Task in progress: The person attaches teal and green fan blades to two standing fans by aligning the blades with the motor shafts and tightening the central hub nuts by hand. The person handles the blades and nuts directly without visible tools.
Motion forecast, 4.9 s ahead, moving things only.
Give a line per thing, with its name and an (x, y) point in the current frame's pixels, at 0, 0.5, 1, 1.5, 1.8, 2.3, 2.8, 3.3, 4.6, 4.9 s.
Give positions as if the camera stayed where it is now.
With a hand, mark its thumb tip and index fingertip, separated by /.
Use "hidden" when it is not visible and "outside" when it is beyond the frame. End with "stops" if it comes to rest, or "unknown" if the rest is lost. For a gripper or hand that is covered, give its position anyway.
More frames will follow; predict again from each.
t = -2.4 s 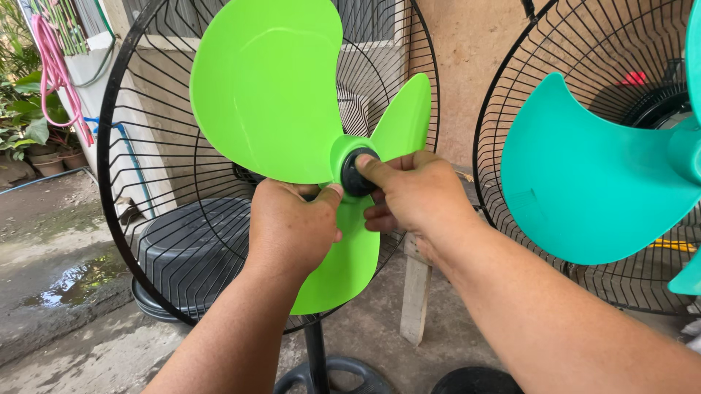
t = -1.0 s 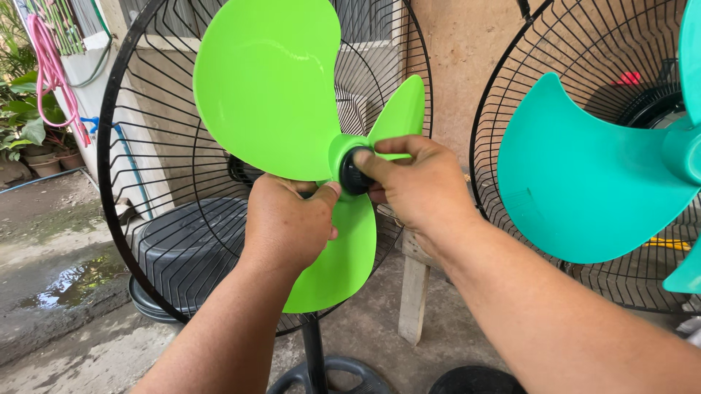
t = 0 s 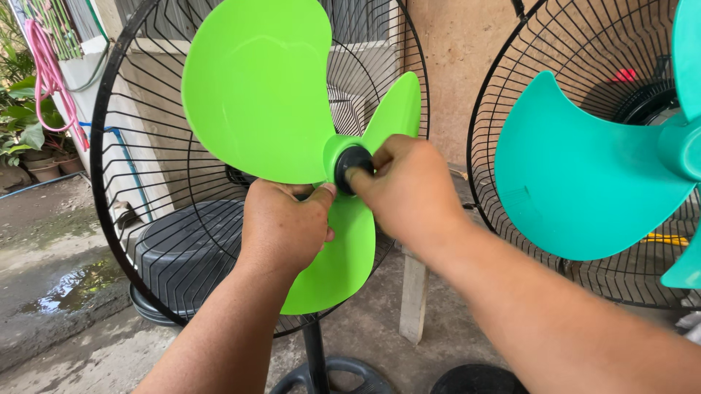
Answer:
right hand: (353, 178)/(372, 172) (350, 160)/(356, 199) (348, 173)/(368, 191) (349, 181)/(368, 188) (359, 145)/(365, 199) (351, 182)/(375, 170) (351, 186)/(369, 160) (347, 167)/(369, 177) (341, 158)/(368, 186) (346, 168)/(373, 175)

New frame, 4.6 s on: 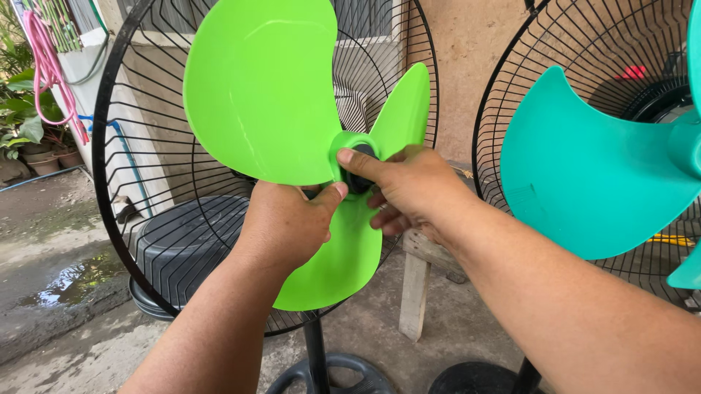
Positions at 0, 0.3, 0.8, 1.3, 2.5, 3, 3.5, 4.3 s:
right hand: (343, 153)/(370, 181) (348, 163)/(376, 170) (361, 175)/(387, 164) (374, 150)/(376, 195) (362, 154)/(386, 169) (359, 159)/(378, 160) (361, 154)/(369, 176) (355, 164)/(373, 166)

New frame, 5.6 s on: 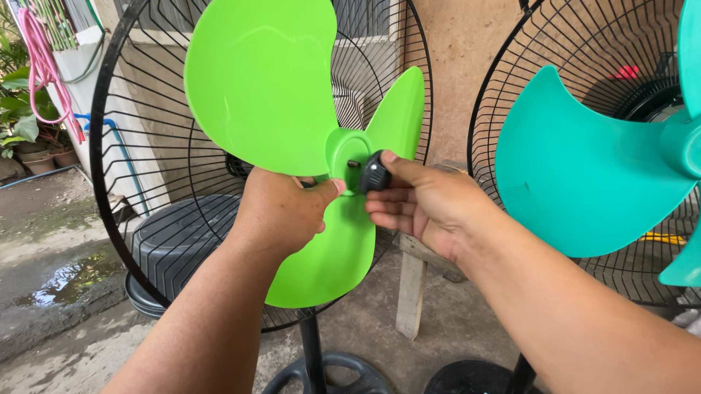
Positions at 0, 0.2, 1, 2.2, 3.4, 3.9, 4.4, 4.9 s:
black hub nut: (375, 173) (391, 173) (355, 165) stops
right hand: (387, 156)/(380, 176) (394, 168)/(401, 168) (352, 182)/(372, 159) (346, 162)/(366, 154) (361, 177)/(359, 147) (353, 173)/(365, 148) (348, 167)/(365, 145) (386, 127)/(375, 125)

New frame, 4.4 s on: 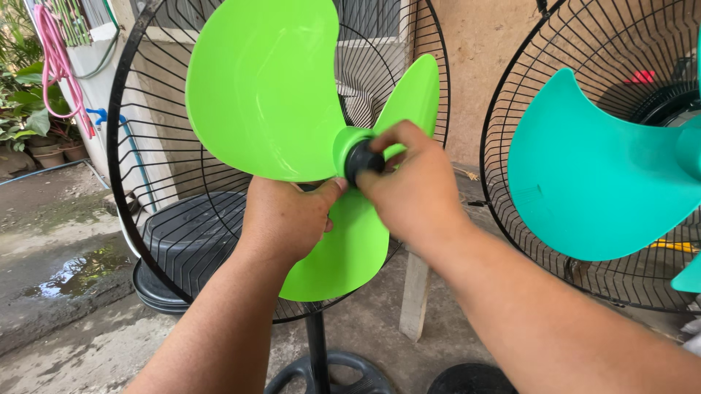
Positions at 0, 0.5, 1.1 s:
right hand: (359, 169)/(376, 148) (399, 130)/(387, 129) (413, 124)/(404, 114)

